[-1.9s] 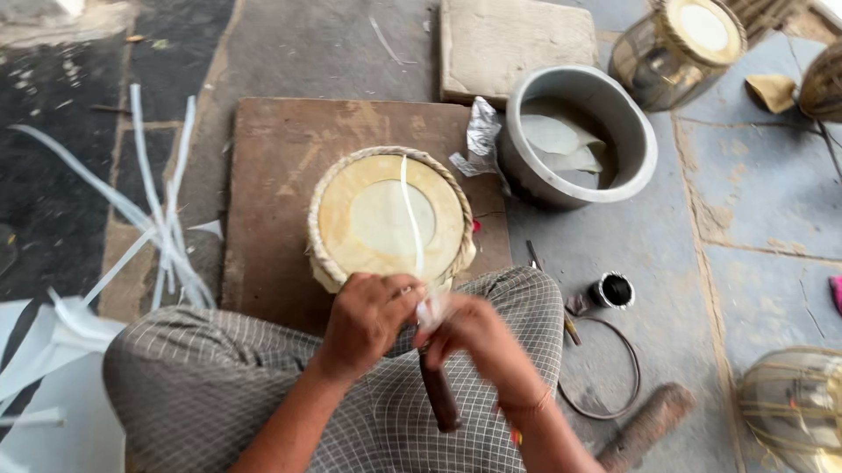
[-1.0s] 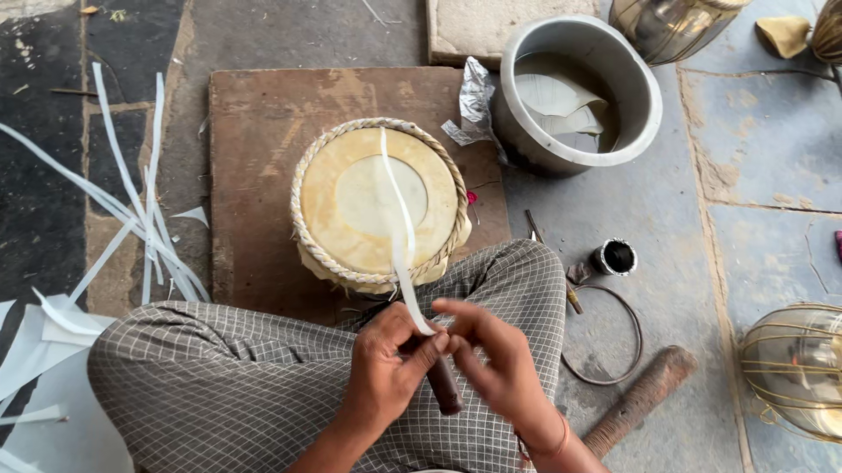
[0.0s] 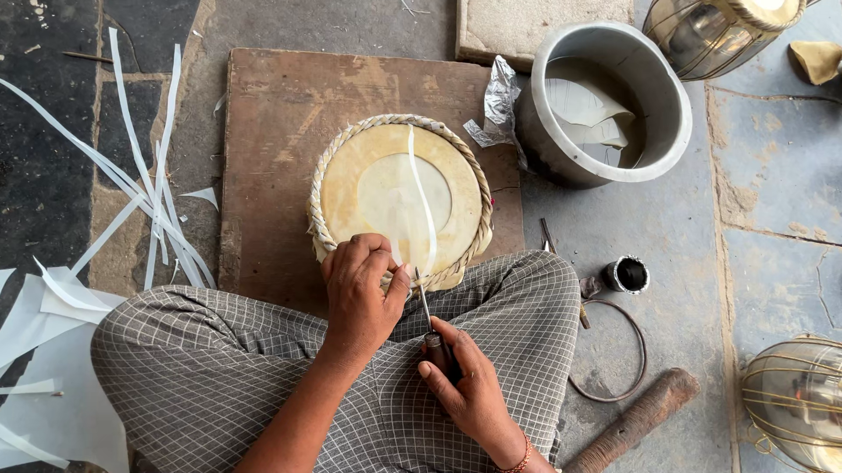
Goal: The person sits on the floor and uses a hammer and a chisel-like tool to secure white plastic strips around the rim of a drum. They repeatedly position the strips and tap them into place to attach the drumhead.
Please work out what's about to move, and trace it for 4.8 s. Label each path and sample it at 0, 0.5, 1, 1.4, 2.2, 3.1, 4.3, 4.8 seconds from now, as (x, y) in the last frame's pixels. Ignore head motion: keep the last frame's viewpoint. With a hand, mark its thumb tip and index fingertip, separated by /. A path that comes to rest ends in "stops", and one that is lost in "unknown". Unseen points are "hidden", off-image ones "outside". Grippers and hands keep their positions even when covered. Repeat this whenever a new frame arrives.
awl with dark wooden handle: (433, 342) (433, 340) (459, 438) (449, 446) (449, 446) (449, 446) (474, 200) (493, 235)
white plastic lacing strip: (416, 260) (422, 261) (422, 256) (424, 261) (425, 283) stops
left hand: (409, 270)/(395, 270) (417, 274)/(406, 273) (421, 278)/(414, 274) (415, 274)/(412, 267) (410, 282)/(401, 276) (409, 308)/(402, 289) (428, 312)/(417, 294) (429, 307)/(417, 295)
right hand: (420, 367)/(432, 321) (421, 366)/(432, 321) (462, 459)/(446, 417) (421, 297)/(437, 306) (428, 311)/(435, 335) (417, 319)/(431, 329) (558, 161)/(545, 146) (570, 217)/(581, 208)

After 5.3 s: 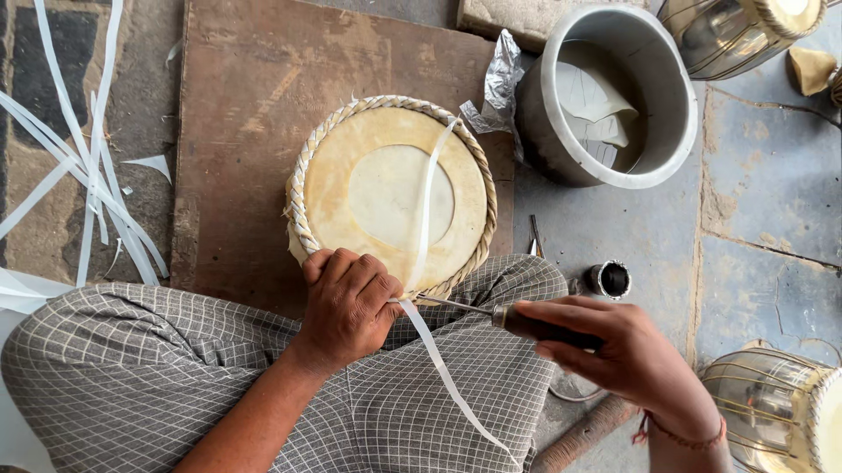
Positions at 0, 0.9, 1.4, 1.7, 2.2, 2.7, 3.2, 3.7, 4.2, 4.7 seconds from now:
awl with dark wooden handle: (510, 318) (432, 362) (437, 375) (443, 382) outside outside outside (448, 397) (429, 363) (423, 351)
white plastic lacing strip: (409, 300) (409, 300) (413, 249) (410, 251) (452, 323) (435, 333) (439, 338) (413, 300) stops
left hand: (409, 304)/(396, 294) (403, 303)/(398, 283) (428, 172)/(419, 166) (448, 122)/(436, 114) (425, 322)/(442, 303) (420, 332)/(420, 315) (441, 344)/(426, 340) (395, 256)/(378, 259) (399, 243)/(382, 252) (397, 243)/(381, 254)
right hand: (540, 347)/(521, 302) (429, 372)/(429, 328) (420, 357)/(429, 312) (419, 349)/(424, 309) (446, 331)/(431, 327) (444, 334)/(438, 333) (439, 342)/(439, 350) (407, 389)/(427, 337) stops

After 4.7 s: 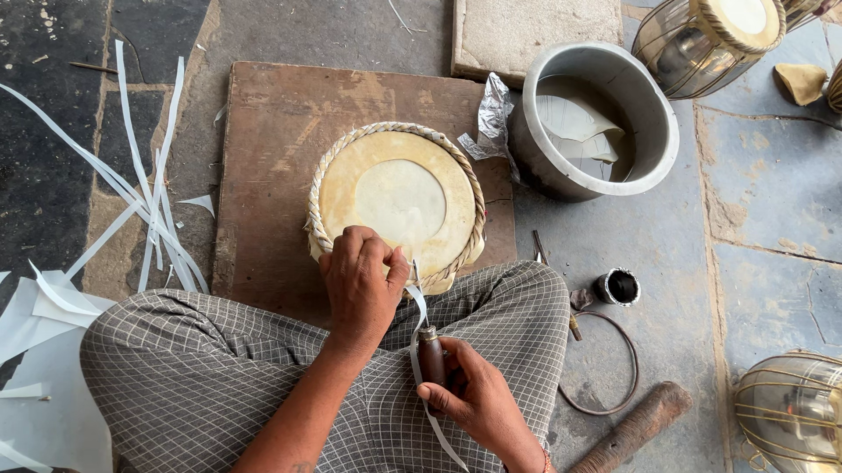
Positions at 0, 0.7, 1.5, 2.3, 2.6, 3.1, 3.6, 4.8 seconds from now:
awl with dark wooden handle: (428, 342) (522, 414) (437, 471) (437, 471) (437, 471) (437, 471) (437, 471) (467, 265)
white plastic lacing strip: (413, 290) (424, 320) (403, 313) (412, 322) (414, 299) (405, 218) (408, 121) (365, 88)
left hand: (404, 253)/(390, 262) (411, 287)/(408, 282) (398, 300)/(398, 287) (392, 297)/(400, 292) (399, 287)/(399, 279) (394, 194)/(379, 190) (417, 154)/(389, 165) (399, 132)/(386, 133)
right hand: (418, 390)/(434, 342) (500, 432)/(484, 382) (411, 321)/(399, 334) (453, 345)/(438, 367) (547, 347)/(535, 356) (468, 381)/(462, 388) (465, 406)/(459, 410) (482, 296)/(478, 273)

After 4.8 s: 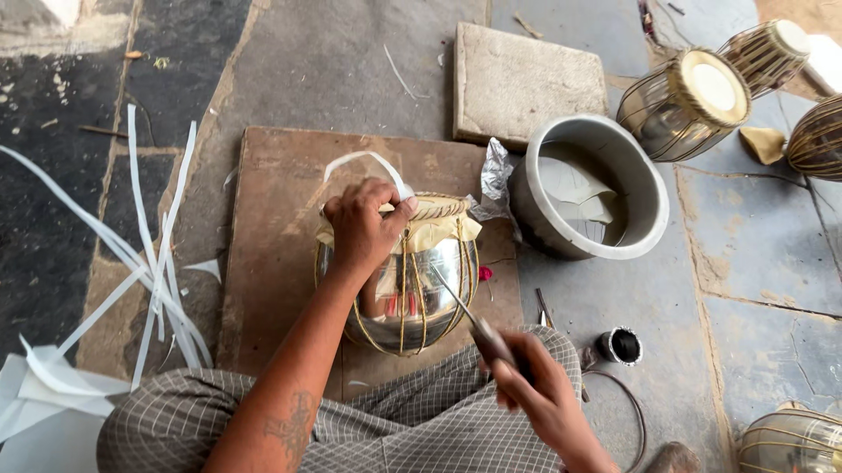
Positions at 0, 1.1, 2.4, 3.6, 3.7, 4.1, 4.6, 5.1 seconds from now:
metal drum with hide head and braided rim: (399, 267) (399, 272) (411, 293) stops
awl with dark wooden handle: (483, 335) (460, 276) (429, 375) stops
white plastic lacing strip: (382, 163) (399, 168) (435, 332) (402, 326) (399, 327) (391, 332) (393, 318) (393, 318)
left hand: (413, 204)/(400, 203) (413, 206)/(399, 214) (425, 335)/(428, 333) (428, 332)/(422, 321) (425, 330)/(420, 321) (434, 340)/(434, 320) (424, 329)/(416, 322) (422, 328)/(410, 320)
right hand: (499, 367)/(492, 340) (467, 295)/(466, 265) (450, 335)/(430, 350) (439, 342)/(442, 316) (439, 339)/(448, 311) (434, 347)/(448, 299) (448, 357)/(454, 338) (431, 394)/(453, 360)

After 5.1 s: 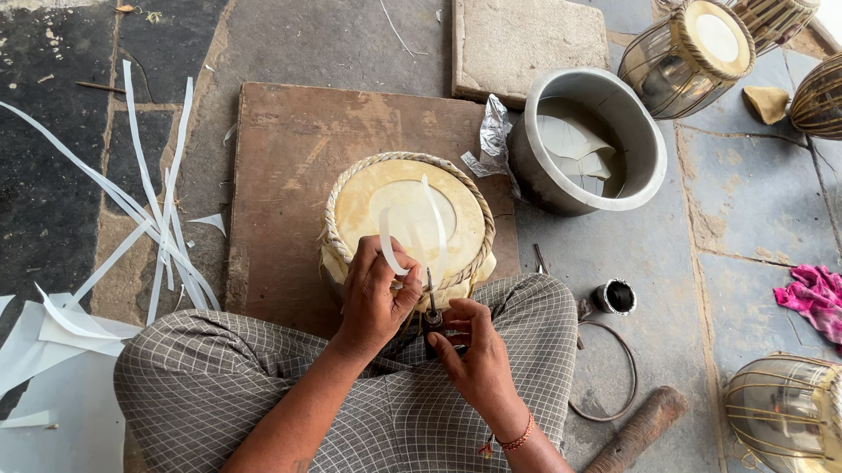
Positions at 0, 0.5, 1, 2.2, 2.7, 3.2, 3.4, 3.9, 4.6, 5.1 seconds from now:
metal drum with hide head and braided rim: (409, 231) (402, 226) (408, 211) (405, 220) (408, 212) (405, 220) (404, 218) stops
awl with dark wooden handle: (434, 322) (427, 295) (445, 243) (498, 447) (498, 447) (497, 372) (496, 345) (475, 274) (479, 290) (470, 279)
white plastic lacing strip: (395, 260) (412, 226) (434, 170) (428, 243) (427, 247) (445, 255) (442, 248) (429, 226) (434, 224) (425, 222)
left hand: (423, 269)/(411, 261) (435, 248)/(424, 229) (439, 182)/(434, 162) (427, 248)/(419, 229) (425, 241)/(428, 238) (430, 230)/(419, 210) (428, 223)/(419, 197) (430, 220)/(413, 194) (450, 235)/(426, 205) (447, 234)/(415, 203)
right hand: (432, 338)/(453, 306) (416, 315)/(436, 276) (436, 274)/(439, 257) (435, 281)/(453, 287) (425, 307)/(435, 304) outside/(450, 461) (508, 381)/(487, 349) (475, 302)/(476, 264) (493, 311)/(483, 280) (477, 295)/(468, 266)

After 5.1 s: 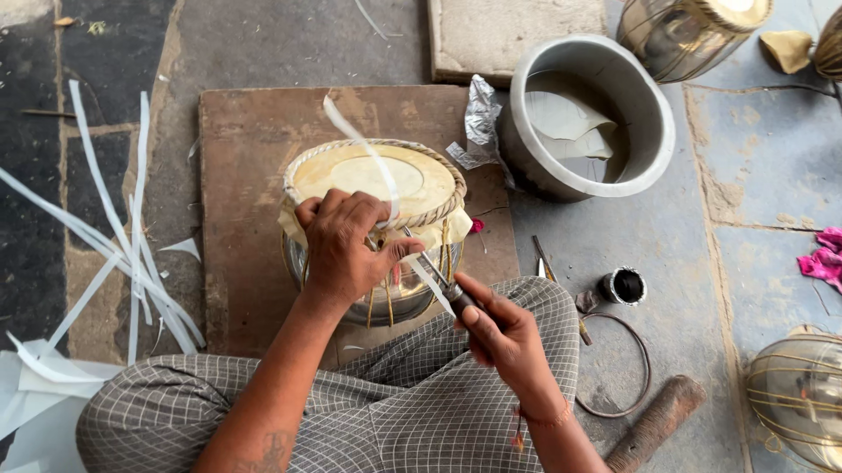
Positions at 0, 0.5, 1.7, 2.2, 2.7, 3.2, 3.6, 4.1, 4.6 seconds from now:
metal drum with hide head and braided rim: (375, 229) (369, 225) (366, 224) (379, 236) (373, 255) (379, 258) (371, 254) stops
awl with dark wooden handle: (455, 296) (445, 298) (413, 288) (419, 305) (418, 323) (417, 341) stops
white plastic lacing strip: (401, 236) (393, 214) (386, 213) (391, 233) (408, 318) (409, 275) (370, 290) (363, 277) (360, 278)
left hand: (426, 248)/(389, 216) (419, 242)/(383, 211) (409, 236)/(375, 213) (406, 255)/(394, 246) (397, 298)/(397, 295) (393, 287)/(382, 288) (406, 305)/(401, 287) (393, 296)/(378, 297) (394, 298)/(379, 302)
right hand: (466, 309)/(457, 275) (465, 309)/(451, 279) (433, 299)/(417, 271) (421, 332)/(428, 293) (433, 348)/(422, 349) (436, 308)/(429, 299) (419, 310)/(391, 283) (419, 286)/(423, 259) (418, 287)/(418, 267)

